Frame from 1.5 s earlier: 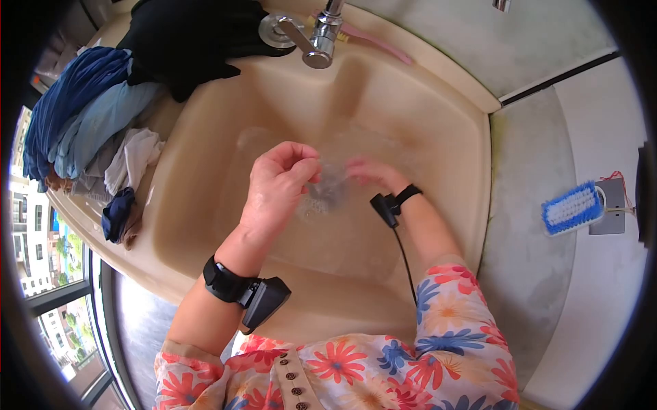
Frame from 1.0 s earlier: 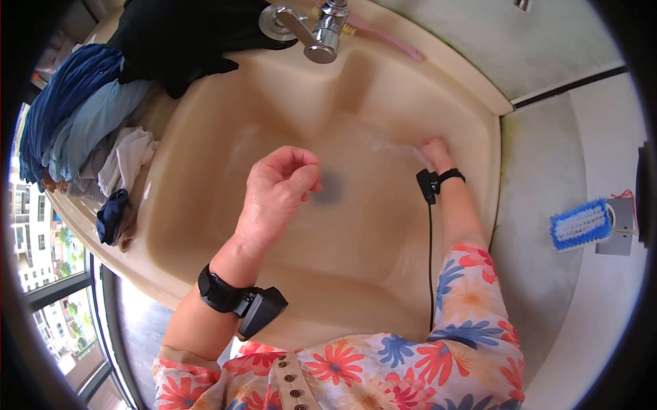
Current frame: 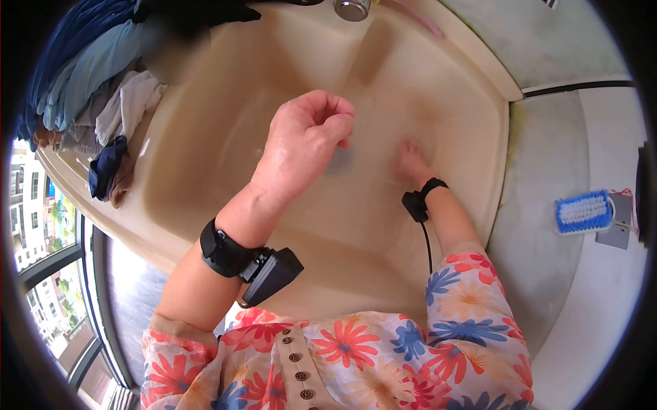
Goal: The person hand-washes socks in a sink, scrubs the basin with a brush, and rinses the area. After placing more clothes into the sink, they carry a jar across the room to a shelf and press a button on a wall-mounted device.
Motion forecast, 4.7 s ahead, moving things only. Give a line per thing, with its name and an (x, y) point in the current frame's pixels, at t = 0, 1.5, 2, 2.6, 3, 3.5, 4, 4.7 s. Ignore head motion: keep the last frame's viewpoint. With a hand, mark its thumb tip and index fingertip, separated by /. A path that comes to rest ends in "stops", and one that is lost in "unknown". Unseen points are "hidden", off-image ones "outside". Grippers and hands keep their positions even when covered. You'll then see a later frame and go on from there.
pink scrub brush with yellow bristles: (413, 13) (413, 13) (413, 13) (413, 13) outside (400, 111) (426, 128) (430, 180)
left hand: (346, 120)/(348, 121) (353, 137)/(357, 136) (341, 128)/(346, 126) (357, 134)/(355, 133) (345, 122)/(347, 123) (347, 126)/(349, 125) (347, 126)/(348, 127) (358, 139)/(357, 138)
right hand: (395, 165)/(401, 140) (318, 191)/(316, 191) (338, 154)/(336, 155) (368, 128)/(365, 125) (412, 23)/(413, 4) (416, 133)/(415, 126) (443, 141)/(442, 135) (445, 188)/(441, 186)

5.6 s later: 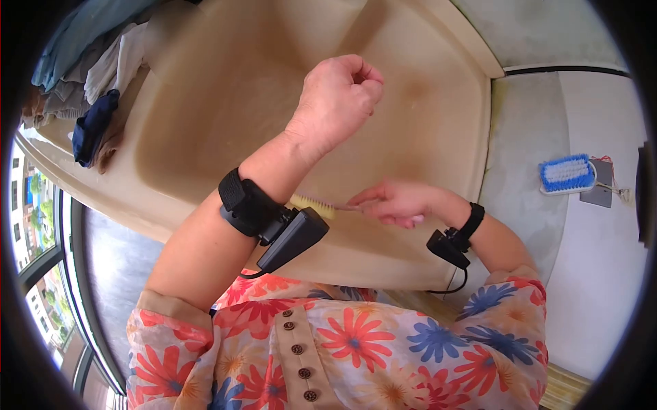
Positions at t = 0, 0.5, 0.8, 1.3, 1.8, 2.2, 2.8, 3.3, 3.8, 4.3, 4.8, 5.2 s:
pink scrub brush with yellow bristles: (337, 207) (373, 207) (299, 141) (264, 125) (280, 95) (277, 102) (371, 82) (383, 107) (414, 117) (388, 127) (417, 70) outside
left hand: (376, 88)/(373, 89) (356, 31)/(359, 32) outside outside (226, 4)/(230, 4) (235, 4)/(237, 3) (241, 7)/(242, 7) (248, 10)/(249, 8) stops
right hand: (365, 208)/(351, 202) (389, 211)/(373, 199) (327, 164)/(316, 150) (286, 145)/(274, 133) (285, 119)/(277, 103) (287, 127)/(276, 114) (371, 96)/(368, 86) (396, 117)/(389, 109) (410, 120)/(409, 116) (391, 137)/(387, 132) (426, 91)/(424, 81) (438, 16)/(436, 9)

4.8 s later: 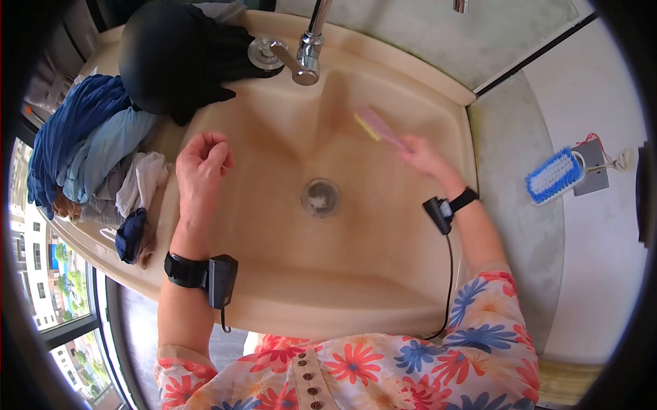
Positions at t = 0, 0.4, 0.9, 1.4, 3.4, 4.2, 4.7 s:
pink scrub brush with yellow bristles: (386, 133) (370, 61) (370, 57) (338, 59) stops
right hand: (398, 151)/(396, 141) (391, 72)/(388, 64) (396, 68)/(395, 54) (270, 81)/(266, 59) unknown

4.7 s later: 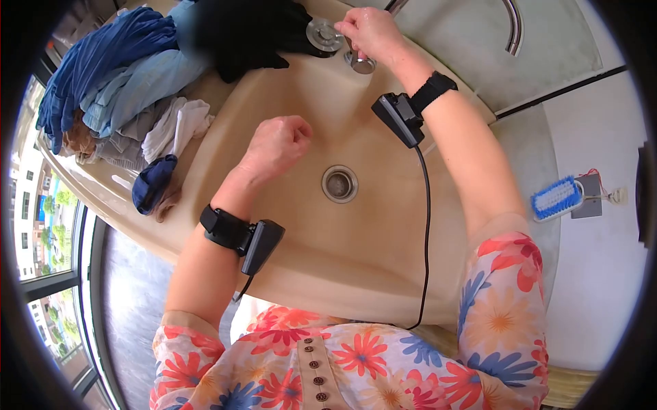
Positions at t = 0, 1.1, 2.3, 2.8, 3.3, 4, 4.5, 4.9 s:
round metal drain stopper: (323, 35) (319, 30) (337, 183) stops
bunch of navy, brown and white socks: (166, 157) (166, 157) (166, 157) (166, 157) (166, 157) (166, 157) (180, 157) (203, 126)
left hand: (300, 139)/(304, 137) (295, 157)/(297, 151) (292, 160)/(294, 160) (297, 166)/(296, 159) (303, 172)/(304, 169) (192, 203)/(198, 183) (168, 189)/(182, 160) (195, 144)/(206, 116)
right hand: (337, 28)/(346, 35) (321, 29)/(326, 24) (338, 185)/(342, 178) (336, 185)/(340, 178) (339, 184)/(342, 172) (421, 294)/(422, 288) (427, 291)/(425, 292) (427, 292)/(426, 293)

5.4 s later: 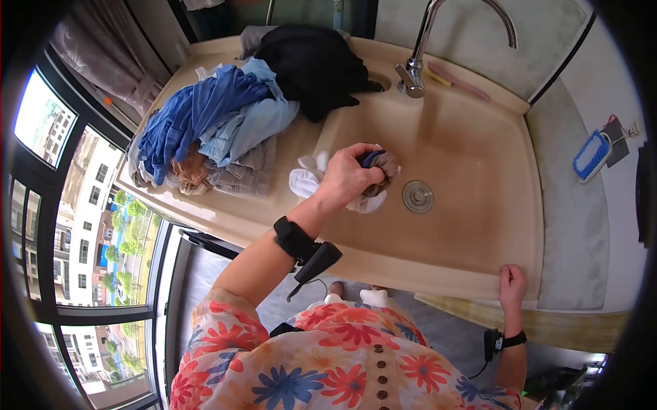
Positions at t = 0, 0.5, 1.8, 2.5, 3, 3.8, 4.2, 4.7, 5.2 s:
bunch of navy, brown and white socks: (361, 178) (369, 221) stops
large black garment: (313, 70) (313, 70) (315, 51) (455, 223) (435, 233) stops
black garment: hidden hidden hidden (438, 95) (369, 66) (370, 73) (462, 117) (417, 159) (397, 180)
small narrow black garment: hidden hidden hidden hidden hidden hidden hidden (349, 85) (339, 76)
left hand: (380, 175)/(380, 156) (330, 197)/(336, 176) (304, 14)/outside (482, 223)/(507, 213) (350, 86)/(366, 67) (335, 52)/(334, 35) (390, 64)/(399, 60) (387, 135)/(383, 127) (328, 108)/(342, 90)

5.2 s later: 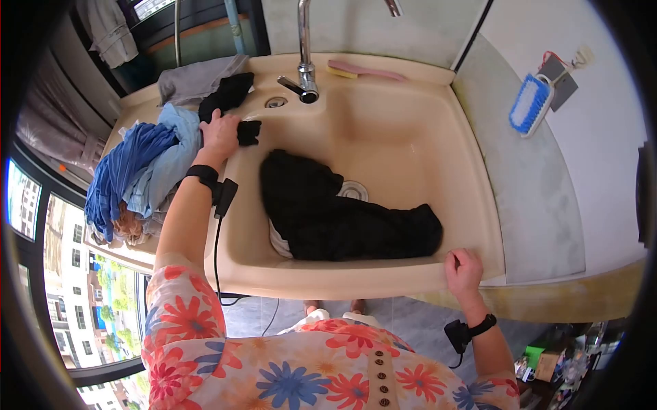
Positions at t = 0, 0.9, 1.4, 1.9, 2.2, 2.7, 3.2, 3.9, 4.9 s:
small narrow black garment: (226, 107) (312, 175) (312, 175) (312, 175) (312, 175) hidden hidden hidden hidden
dark blue garment: (121, 169) (121, 164) (165, 137) (379, 216) stops
light blue garment: (166, 164) (166, 164) (166, 164) (166, 164) (163, 155) (193, 139) (385, 177) (375, 225) (375, 225)
left hand: (227, 139)/(238, 117) (132, 165)/(119, 139) (145, 132)/(141, 96) (357, 220)/(375, 186) (198, 183)/(193, 136) (165, 155)/(159, 117) (378, 180)/(400, 142) (268, 119)/(274, 86) (145, 174)/(132, 150)

